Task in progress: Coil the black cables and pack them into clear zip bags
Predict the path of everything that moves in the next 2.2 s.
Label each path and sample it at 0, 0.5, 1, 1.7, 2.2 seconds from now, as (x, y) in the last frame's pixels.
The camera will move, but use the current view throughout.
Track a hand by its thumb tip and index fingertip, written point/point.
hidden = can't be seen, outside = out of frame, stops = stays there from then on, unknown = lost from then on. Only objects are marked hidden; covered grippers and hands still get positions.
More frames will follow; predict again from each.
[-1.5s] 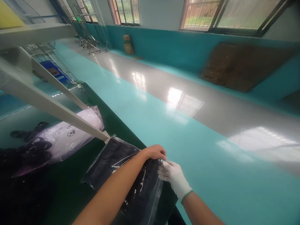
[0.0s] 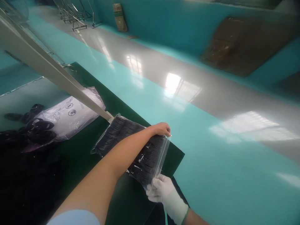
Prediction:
left hand: (171, 137)/(168, 137) (170, 136)/(167, 137) (171, 135)/(168, 135) (171, 134)/(167, 134) (171, 133)/(168, 130)
right hand: (149, 180)/(153, 180) (148, 196)/(148, 194) (169, 142)/(170, 143) (158, 157)/(162, 161) (152, 206)/(156, 206)

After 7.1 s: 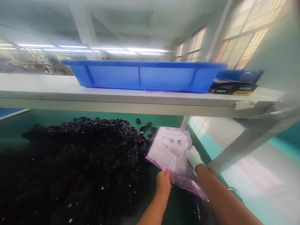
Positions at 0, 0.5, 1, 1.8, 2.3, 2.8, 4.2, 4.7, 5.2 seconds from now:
empty clear zip bag: hidden hidden hidden (159, 168) hidden hidden hidden outside outside
left hand: (168, 169)/(173, 175) (159, 176)/(162, 174) (173, 178)/(175, 172) (150, 186)/(150, 184) unknown

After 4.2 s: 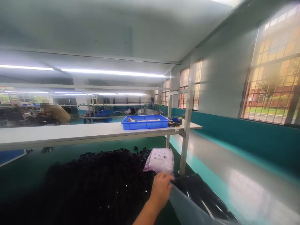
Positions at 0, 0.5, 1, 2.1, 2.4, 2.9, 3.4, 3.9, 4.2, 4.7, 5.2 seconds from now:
empty clear zip bag: (192, 209) outside outside outside outside outside outside outside outside outside outside
left hand: (169, 187)/(174, 182) outside outside outside outside outside outside (186, 205)/(187, 208) (193, 217)/(194, 220) (162, 220)/outside outside

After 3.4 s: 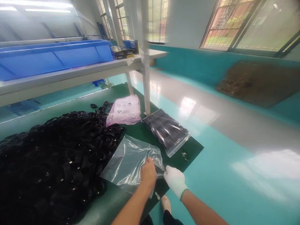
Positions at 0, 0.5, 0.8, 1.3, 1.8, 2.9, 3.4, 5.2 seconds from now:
empty clear zip bag: (133, 166) (138, 166) (143, 173) (149, 158) (149, 167) (150, 162) (150, 163) (135, 188)
left hand: (150, 164)/(152, 163) (146, 147)/(146, 149) (151, 153)/(153, 154) (126, 164)/(126, 171) (128, 166)/(127, 170) (142, 145)/(141, 137) (142, 145)/(140, 137) (136, 173)/(140, 176)
right hand: (165, 171)/(167, 173) (171, 165)/(172, 165) (157, 166)/(157, 166) (162, 184)/(164, 157) (175, 179)/(170, 165) (180, 161)/(179, 165) (179, 161)/(178, 167) (167, 194)/(162, 181)

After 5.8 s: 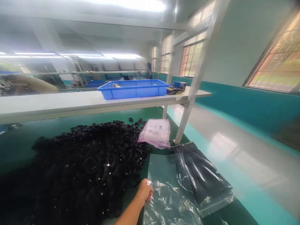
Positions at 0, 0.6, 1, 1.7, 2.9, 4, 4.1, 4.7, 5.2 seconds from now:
empty clear zip bag: (171, 191) (178, 185) (173, 186) (171, 195) stops
bunch of coiled black cables: hidden hidden hidden outside outside (163, 219) (163, 219) outside outside
coiled black cable: hidden hidden hidden hidden hidden (103, 179) (100, 180) outside outside
left hand: (153, 181)/(153, 183) (137, 210)/(138, 207) (108, 175)/(104, 176) outside (126, 214)/(129, 207) (112, 189)/(115, 184) (109, 190)/(111, 185) outside outside

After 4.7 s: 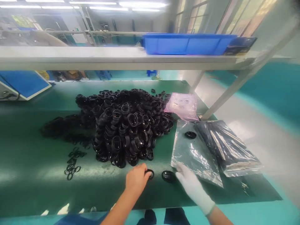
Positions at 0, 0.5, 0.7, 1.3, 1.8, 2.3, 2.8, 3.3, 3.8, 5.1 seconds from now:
bunch of coiled black cables: (169, 176) (164, 174) (164, 174) (160, 177) (159, 179) (160, 180) (159, 180) (160, 180) (159, 179) (156, 180)
coiled black cable: (149, 174) (150, 175) (157, 174) (156, 178) hidden hidden hidden hidden hidden hidden
coiled black cable: hidden hidden hidden hidden (139, 142) (150, 179) (153, 182) (148, 182) (148, 180) hidden
left hand: (150, 176)/(148, 174) (150, 184)/(155, 170) (160, 184)/(159, 169) (157, 186)/(157, 170) (138, 151)/(142, 150) (149, 177)/(147, 180) (154, 179)/(153, 183) (146, 176)/(146, 183) (146, 188)/(145, 171) (141, 175)/(144, 164)
right hand: (176, 175)/(174, 165) (166, 180)/(163, 172) (164, 179)/(162, 172) (163, 180)/(159, 173) (161, 180)/(159, 174) (161, 180)/(159, 174) (160, 180)/(159, 176) (160, 179)/(158, 175) (160, 179)/(159, 174) (156, 183)/(159, 174)

